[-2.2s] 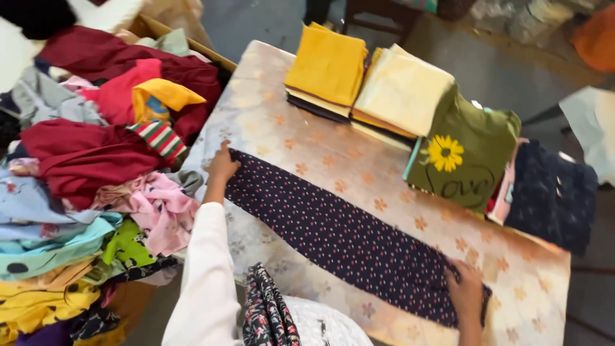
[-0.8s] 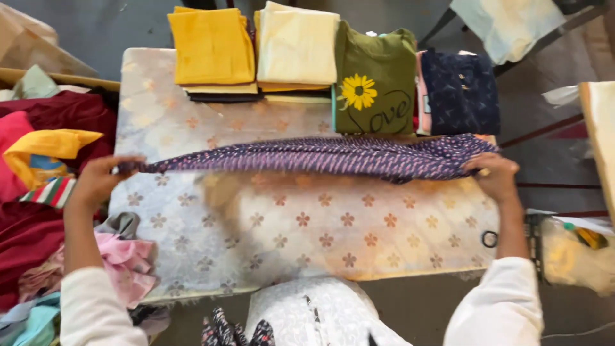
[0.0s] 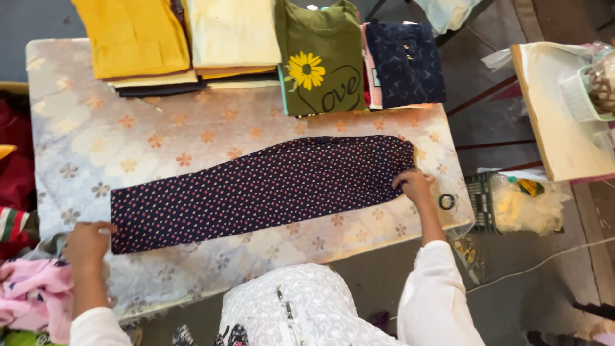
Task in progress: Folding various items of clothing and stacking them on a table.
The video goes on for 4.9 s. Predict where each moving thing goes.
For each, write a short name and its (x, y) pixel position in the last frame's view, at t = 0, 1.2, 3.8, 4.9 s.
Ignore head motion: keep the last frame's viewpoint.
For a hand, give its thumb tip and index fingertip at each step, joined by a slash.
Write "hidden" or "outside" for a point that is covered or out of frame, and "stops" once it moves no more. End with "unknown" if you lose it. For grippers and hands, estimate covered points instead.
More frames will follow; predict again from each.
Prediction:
navy patterned pants: (269, 190) (265, 182) (249, 181) (328, 172)
left hand: (107, 233)/(119, 225) (343, 138)/(347, 128) (125, 232)/(108, 217) (236, 242)/(226, 216)
right hand: (404, 183)/(394, 186) (397, 163)/(411, 154) (312, 213)/(267, 193) (394, 153)/(402, 144)

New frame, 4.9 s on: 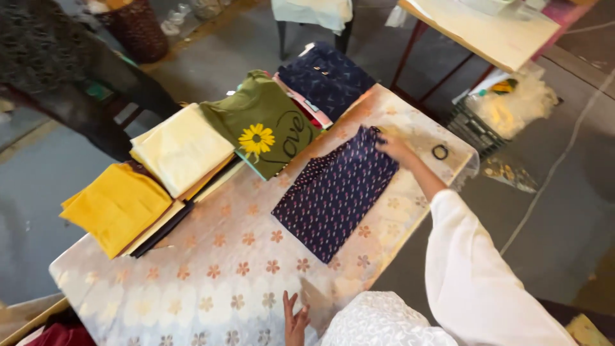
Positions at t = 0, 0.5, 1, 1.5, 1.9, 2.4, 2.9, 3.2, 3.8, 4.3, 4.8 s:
navy patterned pants: (336, 197) (337, 188) (342, 194) (217, 308) (183, 325) (270, 289) (245, 295) (244, 304) (246, 305) (309, 277) (306, 287)
left hand: (306, 307)/(283, 290) (313, 237)/(303, 237) (303, 246)/(302, 234) (158, 342)/(139, 335) outside (324, 304)/(317, 293) (278, 299)/(253, 299) (258, 281)/(245, 273) (287, 275)/(269, 266) (316, 297)/(319, 273) (245, 304)/(277, 279)
right hand: (375, 146)/(375, 134) (325, 274)/(319, 240) (341, 236)/(328, 234) (236, 221)/(215, 221) (261, 237)/(247, 250) (309, 222)/(306, 234) (275, 291)/(258, 279) (330, 272)/(315, 256) (322, 267)/(310, 259) (322, 263)/(308, 258) (335, 221)/(316, 247)

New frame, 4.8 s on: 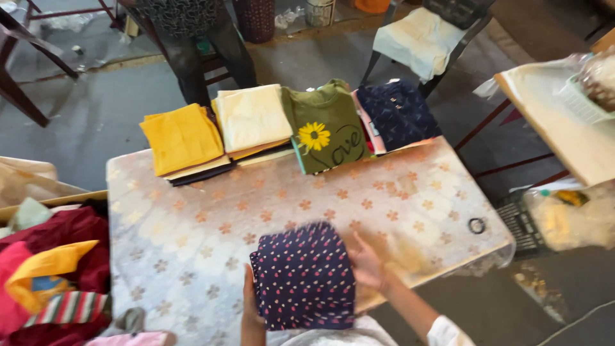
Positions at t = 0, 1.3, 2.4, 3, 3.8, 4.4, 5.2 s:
navy patterned pants: (303, 277) (249, 277) (134, 188) (125, 193) stops
red printed T-shirt: (12, 284) (12, 284) (12, 284) (12, 284) outside outside (291, 228)
left hand: (247, 262)/(282, 256) (190, 313)/(196, 269) (110, 191)/(113, 187) (84, 231)/(60, 227) (35, 254)/(32, 256) (81, 238)/(52, 208) (237, 266)/(236, 253)
right hand: (354, 233)/(327, 248) (293, 256)/(275, 239) (142, 170)/(149, 145) (214, 287)/(212, 261) (247, 320)/(238, 301) (190, 304)/(198, 256) (351, 189)/(346, 187)

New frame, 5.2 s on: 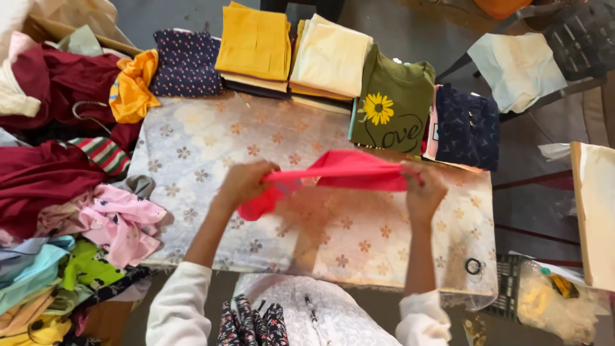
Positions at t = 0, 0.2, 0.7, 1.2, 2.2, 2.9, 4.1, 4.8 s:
red printed T-shirt: (336, 175) (341, 146) (293, 200) (292, 217) (295, 199) (293, 207) (294, 196) (297, 189)
left hand: (272, 181)/(276, 171) (256, 142)/(257, 134) (230, 240)/(238, 232) (235, 176)/(220, 170) (235, 161)/(240, 152) (238, 160)/(234, 151) (215, 236)/(224, 228) (224, 199)/(235, 186)
right hand: (408, 170)/(406, 165) (440, 155)/(437, 145) (365, 243)/(358, 239) (370, 203)/(362, 191) (366, 176)/(363, 174) (364, 183)/(364, 176) (351, 261)/(350, 245) (359, 233)/(363, 220)

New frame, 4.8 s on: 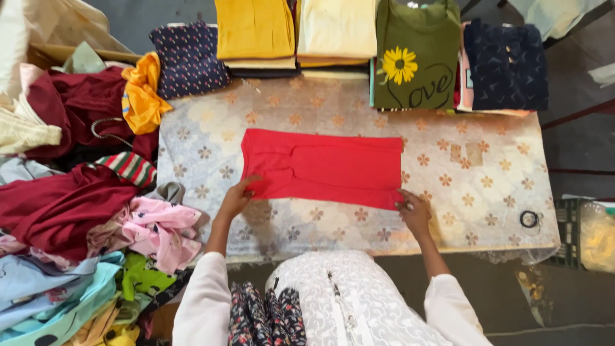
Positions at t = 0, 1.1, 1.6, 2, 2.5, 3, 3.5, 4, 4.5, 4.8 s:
red printed T-shirt: (323, 169) (322, 167) (322, 166) (321, 166) (314, 173) (312, 178) (311, 174) (285, 168) (287, 169) (283, 166)
left hand: (251, 192)/(259, 177) (254, 195)/(256, 175) (303, 208)/(302, 187) (271, 199)/(263, 181) (373, 223)/(373, 221) (396, 212)/(393, 205) (374, 200)/(374, 200) (288, 188)/(289, 186) (263, 197)/(264, 192) (257, 170)/(249, 166)
right hand: (394, 203)/(398, 189) (392, 192)/(399, 175) (342, 211)/(348, 187) (373, 207)/(386, 188) (405, 179)/(409, 175) (387, 151)/(401, 147) (378, 143)/(387, 142) (284, 135)/(289, 138) (332, 136)/(336, 132) (359, 179)/(355, 178)

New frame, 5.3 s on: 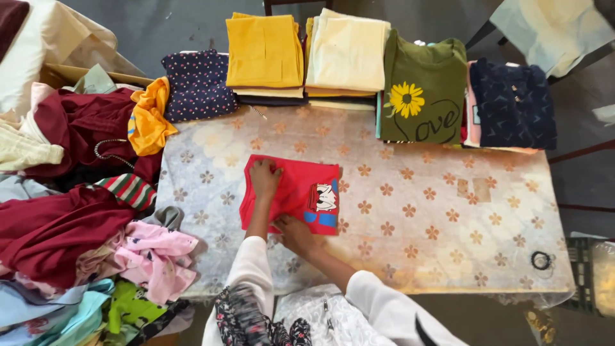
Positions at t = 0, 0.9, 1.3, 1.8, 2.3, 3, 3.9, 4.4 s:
red printed T-shirt: (291, 195) (291, 196) (289, 198) (276, 203) (318, 221) (338, 189) (340, 254) (359, 287)
left hand: (281, 168)/(272, 164) (329, 196)/(330, 178) (317, 189)/(306, 176) (254, 183)/(285, 176) (270, 162)/(308, 157) (280, 187)/(311, 191) (309, 264)/(311, 250) (327, 272)/(333, 258)
right hand: (274, 236)/(273, 223) (329, 231)/(331, 218) (321, 218)/(336, 201) (299, 243)/(279, 214) (365, 228)/(343, 219) (375, 200)/(367, 193) (374, 257)/(362, 242) (400, 296)/(382, 290)

